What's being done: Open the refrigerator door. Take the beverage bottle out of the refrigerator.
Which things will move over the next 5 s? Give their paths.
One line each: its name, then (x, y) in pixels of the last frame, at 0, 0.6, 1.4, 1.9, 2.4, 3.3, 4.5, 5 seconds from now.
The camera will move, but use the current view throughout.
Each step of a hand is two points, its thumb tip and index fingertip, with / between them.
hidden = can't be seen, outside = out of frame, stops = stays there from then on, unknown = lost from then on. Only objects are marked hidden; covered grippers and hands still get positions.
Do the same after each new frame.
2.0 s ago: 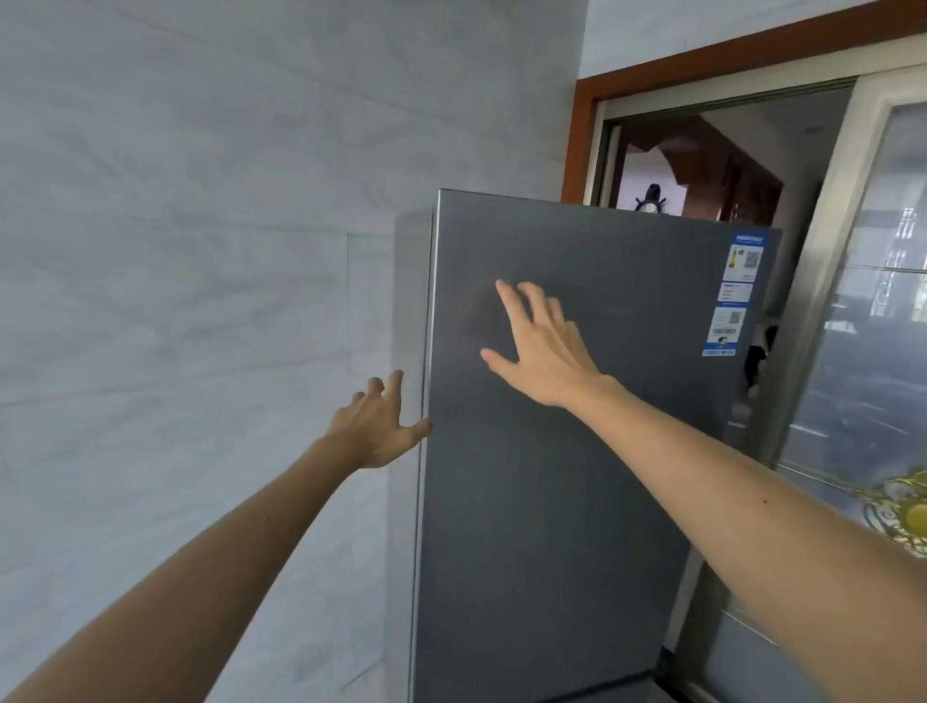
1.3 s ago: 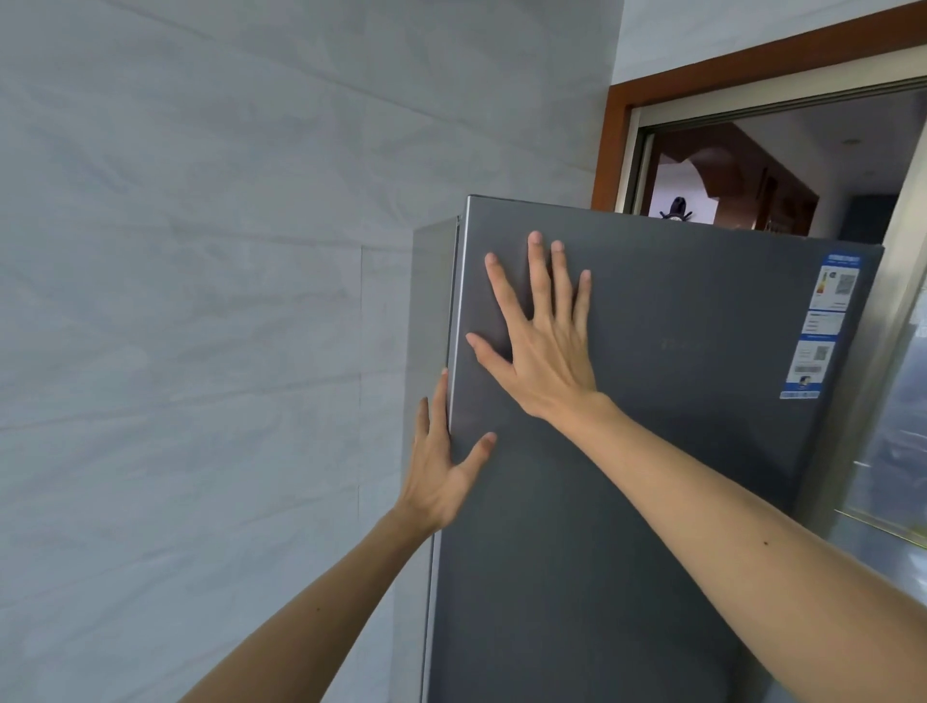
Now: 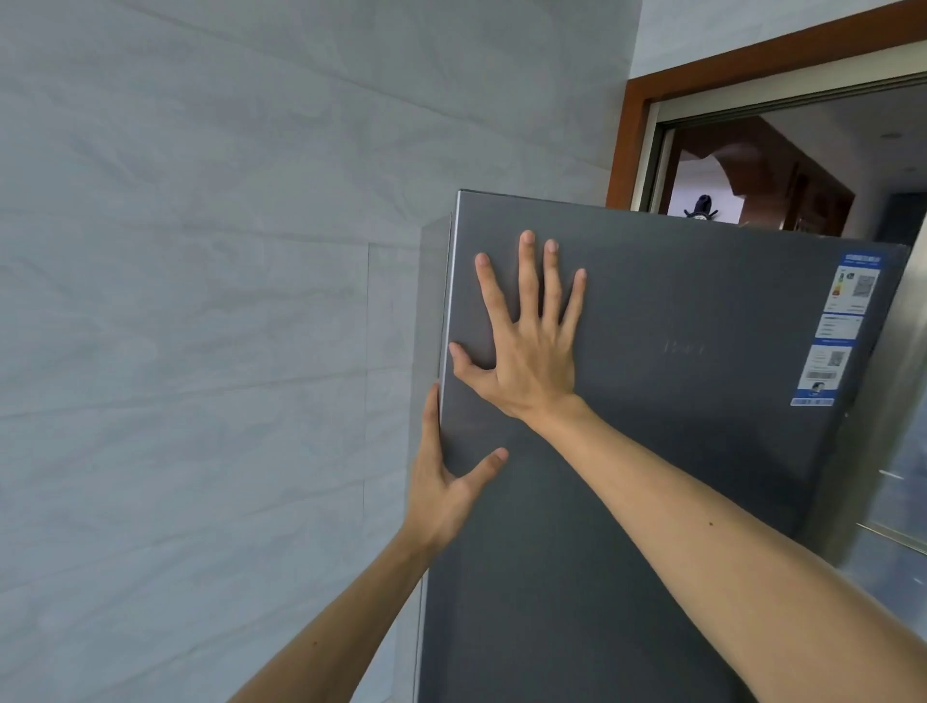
gray refrigerator door: (637, 471) (658, 525) (746, 634) outside outside (922, 644) outside outside
left hand: (509, 448)/(439, 379) (531, 525)/(474, 427) outside unknown
right hand: (455, 339)/(490, 255) (495, 368)/(555, 260) outside unknown

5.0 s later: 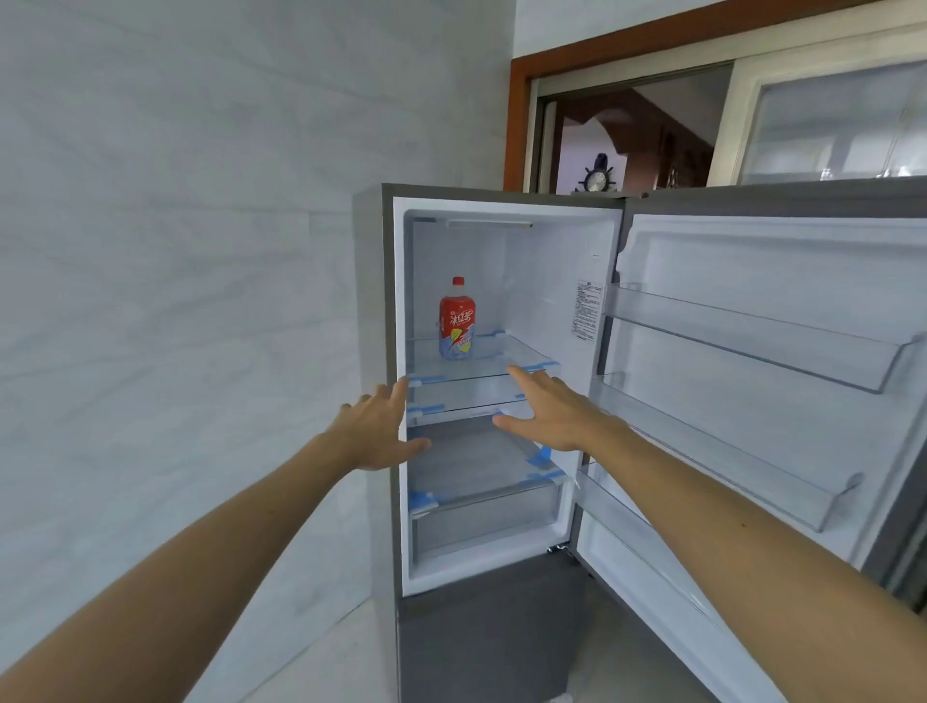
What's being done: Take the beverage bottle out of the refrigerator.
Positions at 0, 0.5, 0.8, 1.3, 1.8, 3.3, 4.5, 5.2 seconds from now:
iced tea bottle with red label: (456, 323) (456, 323) (456, 323) (456, 323) (456, 323) (458, 308) (481, 303) (511, 327)
red bottle cap: (458, 281) (458, 281) (458, 281) (458, 281) (458, 281) (460, 266) (485, 249) (516, 261)
left hand: (432, 440)/(408, 375) (459, 407)/(438, 355) (481, 384)/(456, 341) (483, 376)/(460, 338) (467, 354)/(446, 324) (460, 322)/(433, 326) (435, 307)/(457, 331) (457, 330)/(478, 359)
right hand: (493, 417)/(510, 363) (503, 383)/(514, 341) (520, 358)/(526, 324) (519, 355)/(523, 326) (496, 335)/(500, 309) (459, 305)/(461, 281) (484, 295)/(486, 269) (516, 315)/(516, 284)

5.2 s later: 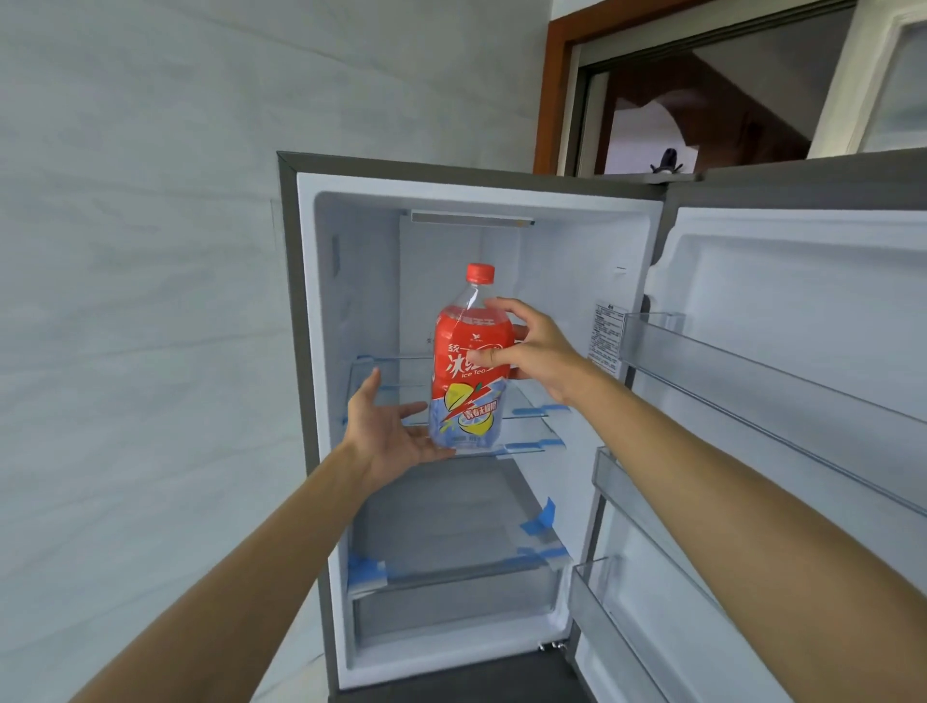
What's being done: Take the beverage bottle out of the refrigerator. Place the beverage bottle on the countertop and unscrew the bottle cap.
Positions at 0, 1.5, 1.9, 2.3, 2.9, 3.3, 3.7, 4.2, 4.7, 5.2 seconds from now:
iced tea bottle with red label: (471, 370) (568, 498) outside hidden hidden hidden hidden hidden hidden hidden
red bottle cap: (479, 272) (601, 348) outside hidden hidden hidden hidden hidden hidden hidden
left hand: (385, 370)/(427, 409) (475, 461)/(525, 521) (790, 655)/outside unknown
right hand: (469, 356)/(482, 307) (543, 496)/(607, 402) outside unknown

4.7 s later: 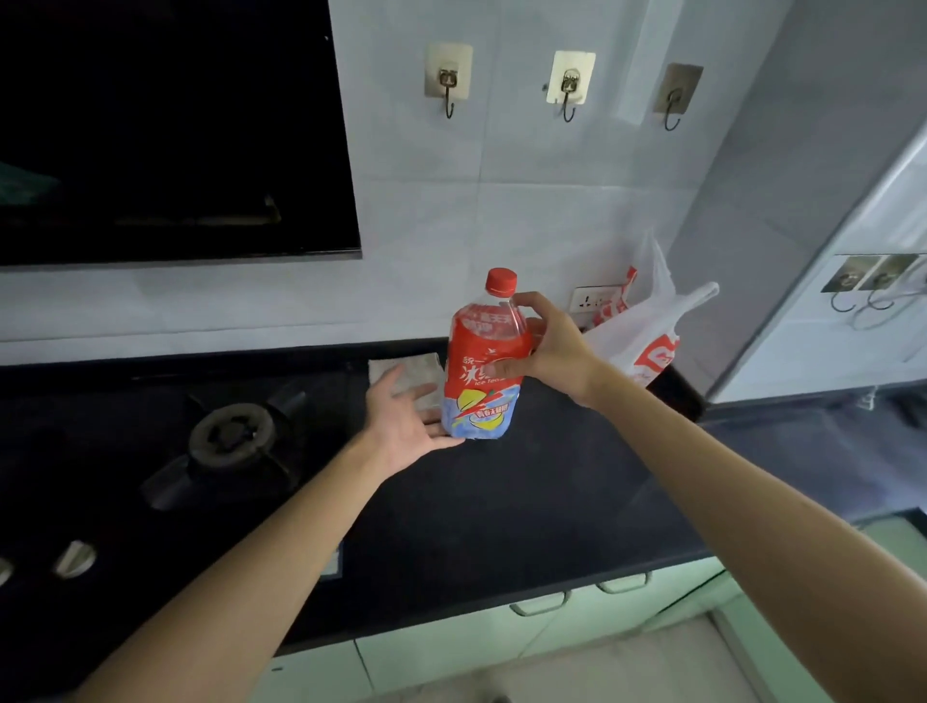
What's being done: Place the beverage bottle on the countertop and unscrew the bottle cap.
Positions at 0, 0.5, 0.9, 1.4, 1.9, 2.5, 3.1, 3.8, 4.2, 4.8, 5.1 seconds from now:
iced tea bottle with red label: (485, 364) (489, 413) (480, 440) (467, 445) (461, 449) stops
red bottle cap: (501, 281) (492, 356) (479, 395) (465, 417) (462, 423) (464, 425) (467, 412) stops
left hand: (413, 365)/(445, 389) (428, 410)/(451, 429) (424, 442)/(443, 456) (411, 449)/(430, 462) (397, 455)/(420, 462) (446, 468)/(441, 435) (473, 460)/(459, 417) (474, 459)/(454, 424) stops
right hand: (489, 370)/(503, 309) (493, 421)/(497, 364) (488, 452)/(489, 395) (465, 467)/(468, 410) (457, 469)/(465, 416) (466, 475)/(465, 413) (446, 422)/(478, 404) (452, 422)/(461, 409) (449, 424)/(468, 407) (453, 424)/(454, 403) (452, 422)/(448, 404)

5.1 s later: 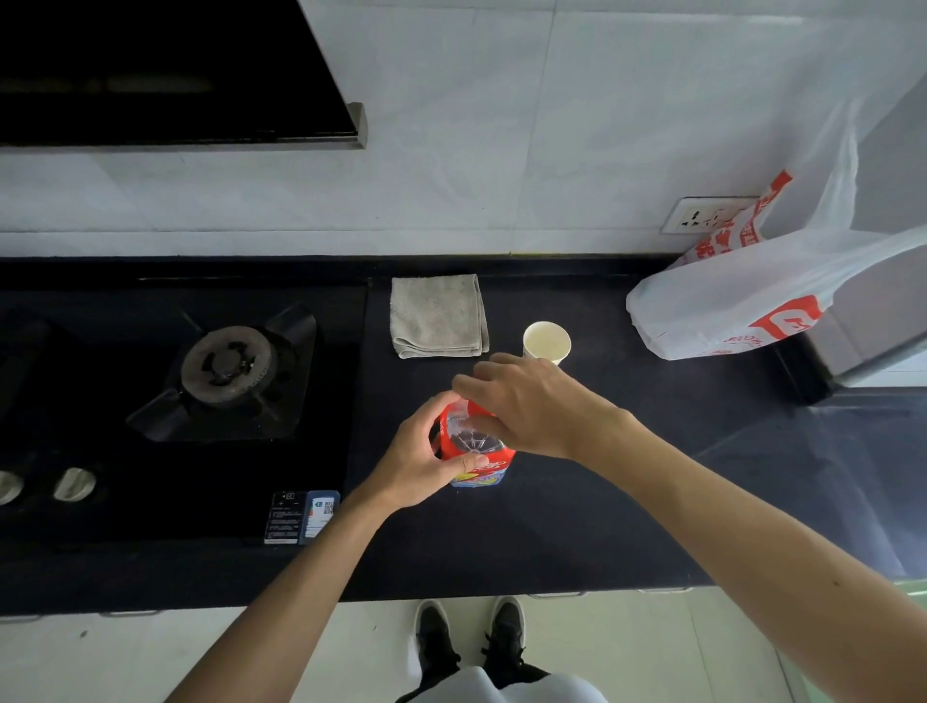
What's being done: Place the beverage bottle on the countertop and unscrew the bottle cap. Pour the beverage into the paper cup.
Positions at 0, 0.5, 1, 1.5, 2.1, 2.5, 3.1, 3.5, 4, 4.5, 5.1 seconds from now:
red bottle cap: (479, 406) (481, 404) (483, 403) (485, 403) (573, 439) (602, 476) (611, 486) stops
white paper cup: (546, 344) (546, 344) (546, 344) (546, 344) (546, 344) (546, 344) (546, 344) (546, 344) (546, 344) (545, 348) (574, 377)
left hand: (490, 453)/(472, 400) (488, 454)/(473, 396) (487, 455)/(472, 402) (487, 454)/(472, 399) (486, 460)/(475, 399) (496, 459)/(477, 397) (498, 457)/(479, 395) (494, 457)/(480, 393) (490, 459)/(477, 394) (496, 458)/(477, 391) (490, 477)/(465, 393)
right hand: (458, 419)/(458, 389) (455, 410)/(481, 384) (458, 426)/(468, 404) (473, 415)/(469, 390) (570, 455)/(580, 446) (599, 491)/(603, 487) (610, 503)/(607, 466) (607, 494)/(611, 452) (556, 390)/(581, 322) (530, 368)/(550, 321) (557, 399)/(581, 350)

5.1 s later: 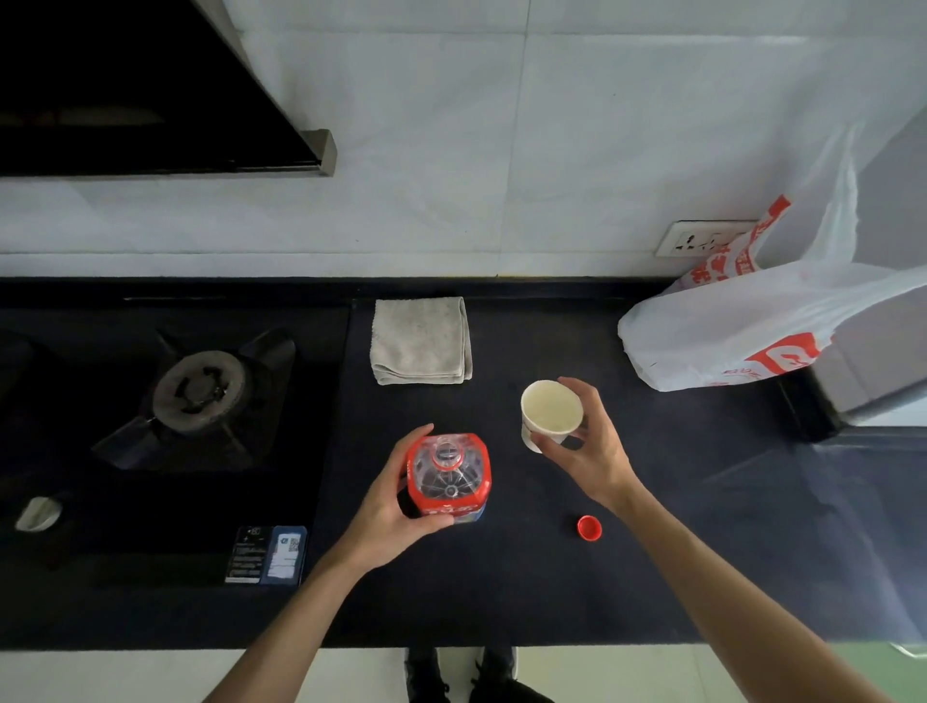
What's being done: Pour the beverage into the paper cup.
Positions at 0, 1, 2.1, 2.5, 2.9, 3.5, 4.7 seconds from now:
iced tea bottle with red label: (449, 477) (465, 391) (346, 1) outside outside (342, 18) (421, 357)
white paper cup: (550, 415) (629, 366) (698, 41) (672, 67) (650, 114) (649, 154) (618, 165)
left hand: (457, 521)/(434, 430) (485, 430)/(478, 309) (395, 40)/outside (384, 46)/outside (401, 54)/outside (405, 71)/outside (437, 382)/(417, 283)
right hand: (531, 438)/(559, 386) (608, 385)/(634, 310) (677, 66)/outside (654, 87)/outside (636, 130)/(635, 23) (631, 170)/(631, 73) (601, 184)/(621, 107)

